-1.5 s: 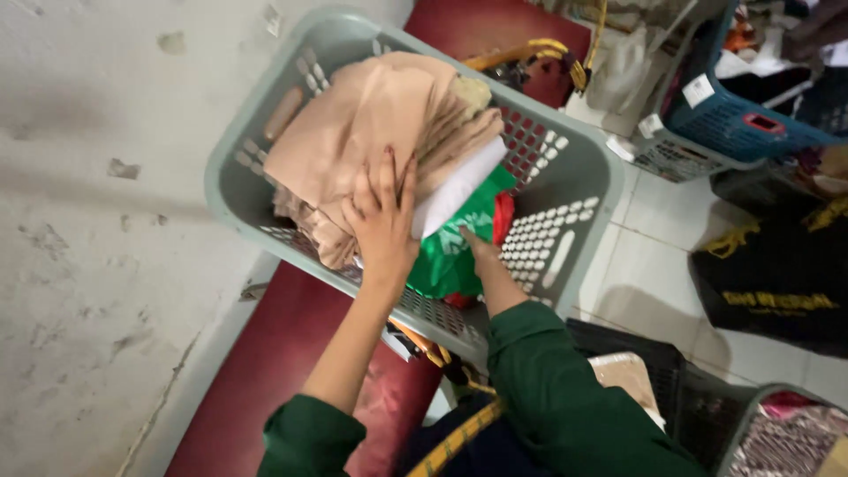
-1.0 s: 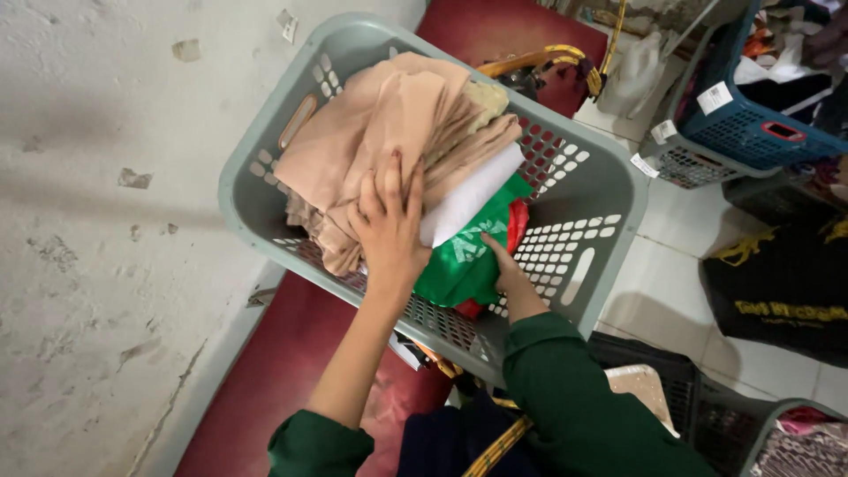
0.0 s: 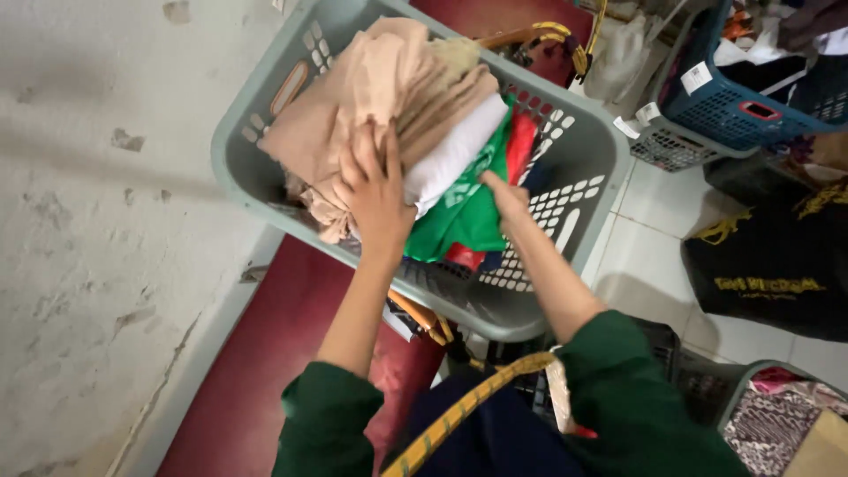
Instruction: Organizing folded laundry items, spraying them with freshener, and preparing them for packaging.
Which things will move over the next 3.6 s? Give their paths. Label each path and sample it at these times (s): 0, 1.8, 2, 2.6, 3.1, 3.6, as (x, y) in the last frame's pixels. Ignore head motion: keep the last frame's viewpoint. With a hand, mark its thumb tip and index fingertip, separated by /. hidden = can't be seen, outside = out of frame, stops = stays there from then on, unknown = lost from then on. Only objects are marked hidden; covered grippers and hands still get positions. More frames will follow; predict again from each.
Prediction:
pile of beige clothes: (371, 113) (448, 217) stops
green and blue fabric bags: (464, 205) (596, 48) (487, 123) (287, 276) (316, 442) (319, 425)
red plastic bag: (521, 146) (707, 234) (179, 114) outside (205, 413) (207, 422)
left hand: (399, 194)/(390, 127) (395, 202)/(482, 183) (349, 204)/(391, 168) (271, 378)/(303, 322) outside/(270, 451) outside/(321, 457)
right hand: (483, 175)/(483, 182) (752, 18)/outside (624, 163)/(598, 145) (452, 290)/(433, 284) (447, 289)/(415, 280) (363, 424)/(323, 361)

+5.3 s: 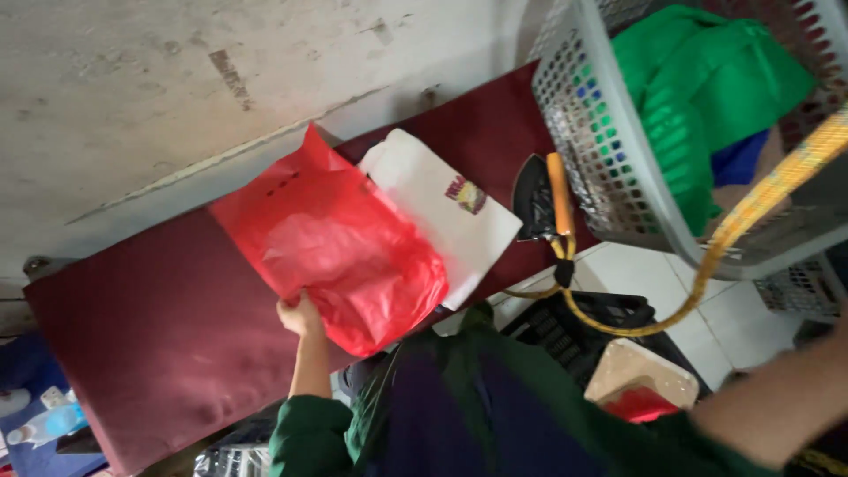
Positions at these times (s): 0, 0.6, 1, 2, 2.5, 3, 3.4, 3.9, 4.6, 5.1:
red plastic bag: (334, 245) (278, 286) (297, 275) (275, 248) stops
white T-shirt with cartoon print: (444, 212) (429, 218) (445, 224) (423, 231) (430, 206) (430, 232) (376, 219) (198, 288) (198, 297) (198, 297)
navy blue towel: hidden (348, 246) (337, 260) (351, 326) (351, 326) (351, 326) (351, 326) (351, 326) (365, 285) (326, 286)
black Vans T-shirt: hidden hidden hidden hidden (384, 249) (354, 253) (289, 242) (208, 228) hidden hidden
left hand: (303, 284)/(290, 289) (371, 284)/(340, 261) (385, 291)/(364, 262) (408, 305)/(405, 310) (419, 267)/(422, 264) (386, 288)/(401, 280) (321, 321)/(313, 288) (212, 366)/(198, 353) (240, 352)/(231, 336) (296, 332)/(282, 312)

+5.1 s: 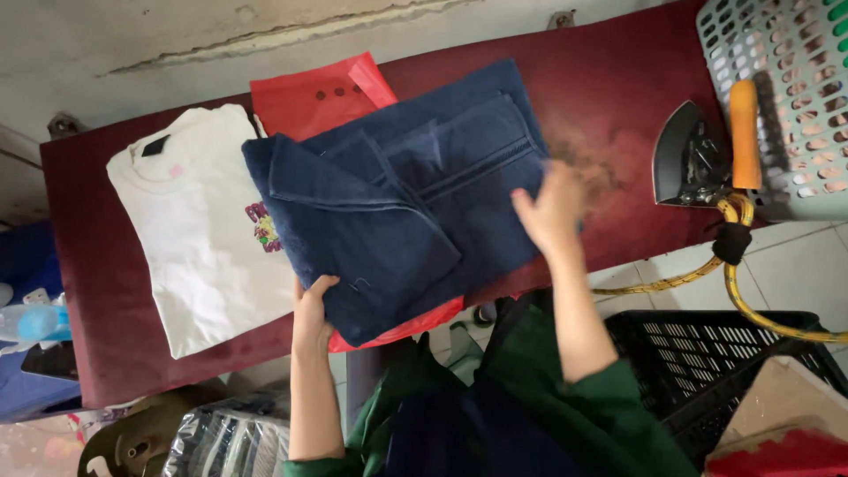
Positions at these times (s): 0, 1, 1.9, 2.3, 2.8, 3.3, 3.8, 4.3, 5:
navy blue towel: (404, 199) (475, 218) (494, 220) (494, 220) (494, 220) (494, 220) (494, 220) (494, 220) (492, 194)
clear spray bottle: hidden hidden hidden hidden hidden (688, 442) (462, 295) (582, 294) (634, 205)
left hand: (334, 279)/(320, 251) (431, 330)/(425, 275) (469, 284)/(448, 244) (522, 249)/(501, 212) (530, 284)/(511, 239) (448, 333)/(446, 301) (387, 330)/(365, 306) (375, 225)/(349, 213) (381, 172)/(363, 171)
right hand: (511, 191)/(536, 169) (465, 236)/(482, 235) (488, 237)/(502, 203) (706, 471)/(729, 450) outside (696, 391)/(702, 385) (441, 261)/(438, 269) (581, 257)/(568, 254) (629, 169)/(627, 175)

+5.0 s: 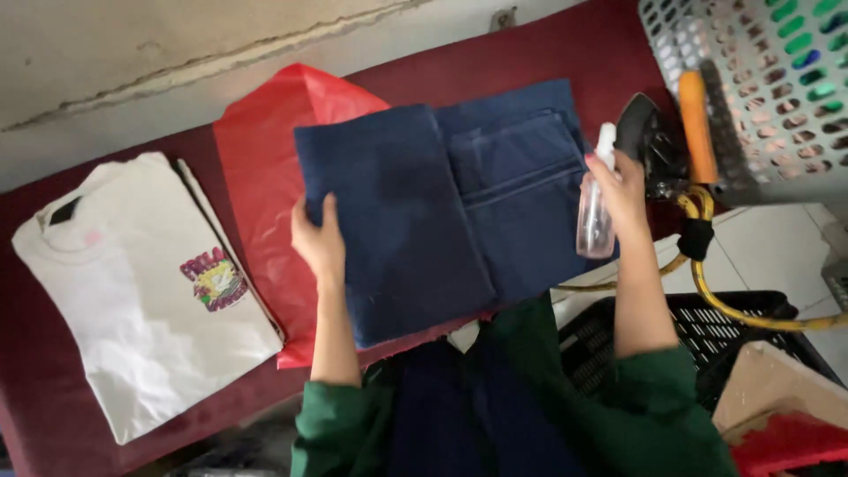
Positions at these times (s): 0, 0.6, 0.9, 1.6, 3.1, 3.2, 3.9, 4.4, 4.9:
navy blue towel: (448, 205) (461, 206) (461, 206) (458, 200) (401, 240) stops
clear spray bottle: (598, 199) (497, 304) (549, 317) (644, 314) (487, 291) (503, 322) (533, 171) (515, 170) (580, 207)
left hand: (328, 194)/(310, 194) (358, 313)/(333, 296) (368, 313)/(326, 298) (612, 267)/(612, 210) (385, 333)/(365, 309) (385, 333)/(367, 308) (382, 320)/(325, 307) (411, 331)/(359, 302) (458, 300)/(458, 260)
right hand: (588, 162)/(588, 168) (487, 271)/(479, 270) (540, 282)/(527, 283) (675, 271)/(653, 266) (455, 269)/(445, 264) (465, 300)/(457, 294) (490, 166)/(518, 133) (493, 175)/(513, 124) (590, 158)/(569, 154)

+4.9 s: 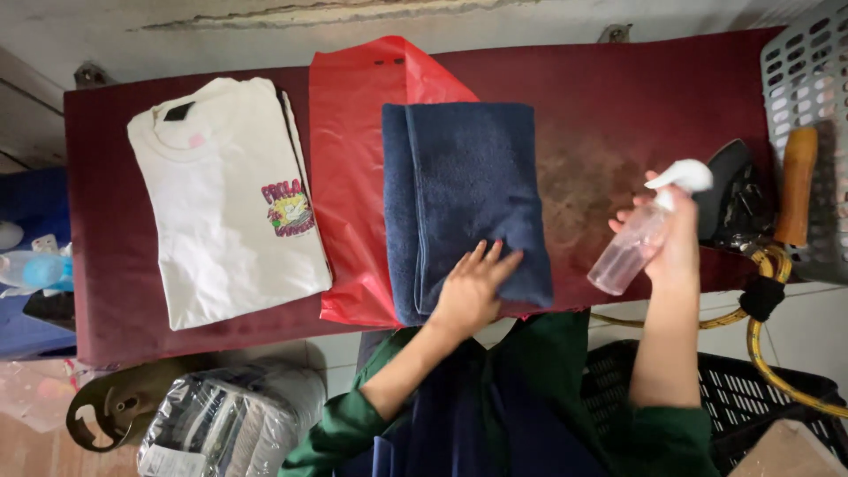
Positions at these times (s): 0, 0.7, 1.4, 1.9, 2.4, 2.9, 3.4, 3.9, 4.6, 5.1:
white T-shirt with cartoon print: (228, 201) (228, 201) (228, 201) (228, 201) (228, 201) (228, 201) (228, 201) (228, 201) (203, 193) (300, 273)
navy blue towel: (466, 209) (367, 182) (499, 198) (502, 202) (502, 202) (502, 202) (494, 206) (504, 199) (496, 182) (496, 182)
clear spray bottle: (643, 232) (473, 205) (605, 252) (578, 218) (538, 313) (638, 279) (604, 218) stops
left hand: (497, 286)/(511, 247) (285, 217)/(321, 190) (530, 315)/(522, 264) (471, 286)/(443, 257) (473, 299)/(466, 293) (472, 300)/(465, 294) (464, 239)/(404, 215) (449, 224)/(408, 197) (200, 271)/(206, 259) (375, 354)/(376, 316)
right hand: (667, 189)/(644, 181) (488, 159)/(465, 178) (612, 204)/(593, 208) (575, 148)/(556, 186) (510, 277)/(513, 289) (633, 233)/(623, 249) (540, 180)/(558, 171) (555, 190)/(578, 170) (540, 193)/(543, 173) (312, 189)/(279, 184)

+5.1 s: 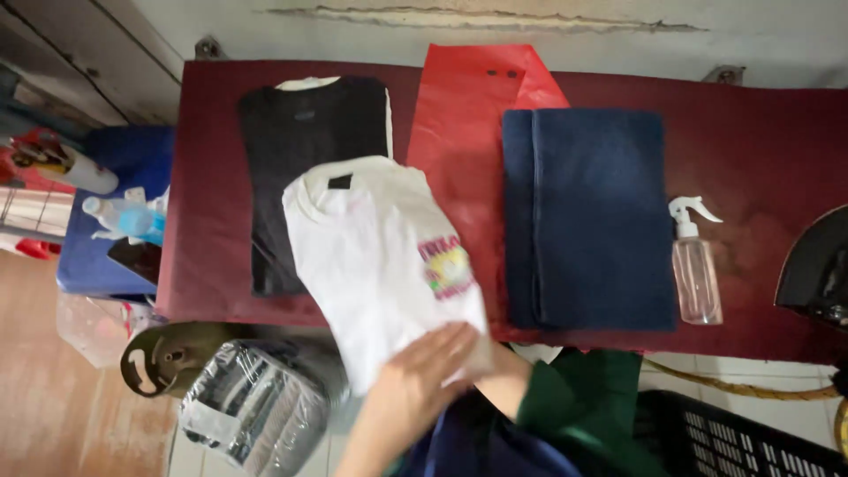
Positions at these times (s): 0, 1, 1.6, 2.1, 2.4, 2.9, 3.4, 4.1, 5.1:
white T-shirt with cartoon print: (387, 272) outside outside (814, 185) stops
black Vans T-shirt: (298, 152) (298, 152) (298, 152) (298, 152) (298, 152) (298, 152) (315, 196) (386, 310) (575, 228)
left hand: (449, 369)/(458, 332) outside (743, 382)/(751, 357) (719, 258)/(724, 233) (504, 264)/(509, 237) (389, 304)/(387, 267) (367, 312)/(370, 292) (297, 349)/(332, 330) (532, 173)/(538, 154)
right hand: (412, 191)/(381, 180) outside/(818, 476) outside outside/(831, 304) (802, 388)/(771, 352) (657, 297)/(625, 266) (413, 299)/(385, 297) (471, 379)/(445, 321) (686, 335)/(693, 317)

